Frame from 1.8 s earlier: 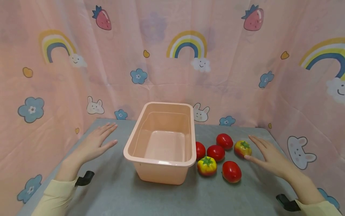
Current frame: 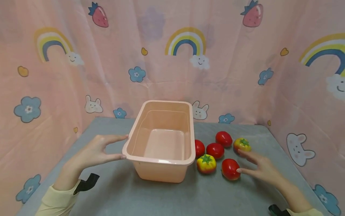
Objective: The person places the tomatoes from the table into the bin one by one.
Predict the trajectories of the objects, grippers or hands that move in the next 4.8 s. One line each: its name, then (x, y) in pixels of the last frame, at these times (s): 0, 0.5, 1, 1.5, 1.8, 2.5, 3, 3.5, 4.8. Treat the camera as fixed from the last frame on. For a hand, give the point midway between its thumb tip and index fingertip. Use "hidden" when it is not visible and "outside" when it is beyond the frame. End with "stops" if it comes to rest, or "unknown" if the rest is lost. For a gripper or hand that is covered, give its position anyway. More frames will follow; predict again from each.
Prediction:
red and yellow tomato: (231, 169) (231, 169) (230, 169) (229, 169) (229, 169) (229, 169) (232, 166) (234, 159) (229, 144)
right hand: (242, 159) (238, 162) (235, 164) (234, 165) (233, 165) (234, 165) (237, 162) (239, 155) (235, 141)

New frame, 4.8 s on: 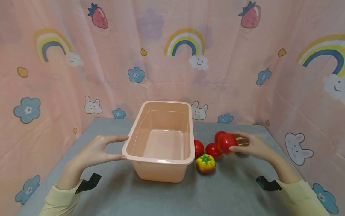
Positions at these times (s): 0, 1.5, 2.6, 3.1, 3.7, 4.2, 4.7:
red and yellow tomato: (227, 143) (210, 123) (184, 116) (175, 119) (165, 158) stops
right hand: (234, 141) (215, 121) (191, 113) (181, 116) (184, 117) (196, 118) (209, 118)

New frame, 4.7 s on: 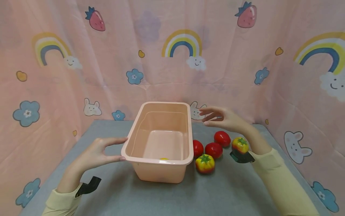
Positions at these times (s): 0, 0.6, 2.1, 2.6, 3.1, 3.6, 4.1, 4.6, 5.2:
right hand: (206, 118) (220, 121) (246, 131) (249, 136) (249, 139) (248, 141) (244, 141) stops

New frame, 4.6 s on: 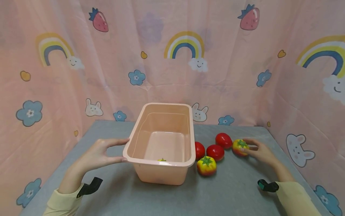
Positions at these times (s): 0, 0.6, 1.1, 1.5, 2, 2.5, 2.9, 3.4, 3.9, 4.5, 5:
red and yellow tomato: (240, 148) (241, 148) (242, 147) (242, 145) (238, 142) (233, 138) (229, 135) (224, 132) (219, 129) (212, 126) (203, 123)
right hand: (245, 143) (246, 143) (247, 143) (247, 141) (243, 139) (239, 135) (234, 133) (229, 130) (224, 127) (217, 124) (209, 121)

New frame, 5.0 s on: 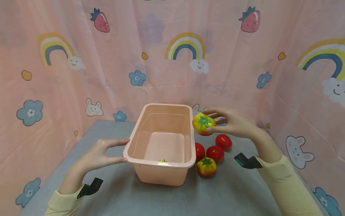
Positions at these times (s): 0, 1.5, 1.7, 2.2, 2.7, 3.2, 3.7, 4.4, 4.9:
red and yellow tomato: (204, 124) (155, 148) stops
right hand: (209, 122) (189, 116) (191, 116) (199, 118) (207, 123) (212, 130) (213, 137) (214, 146) (215, 153)

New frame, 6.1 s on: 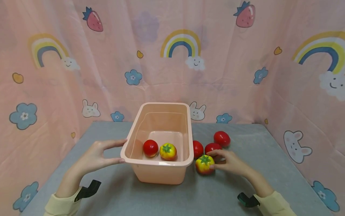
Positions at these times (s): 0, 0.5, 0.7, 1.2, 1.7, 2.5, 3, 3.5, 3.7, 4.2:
red and yellow tomato: (205, 165) (205, 166) (205, 166) (204, 166) (205, 166) (210, 162) (213, 157) (214, 150) (214, 149) (214, 143)
right hand: (213, 160) (212, 162) (212, 162) (212, 163) (212, 163) (217, 160) (221, 155) (222, 148) (222, 146) (223, 140)

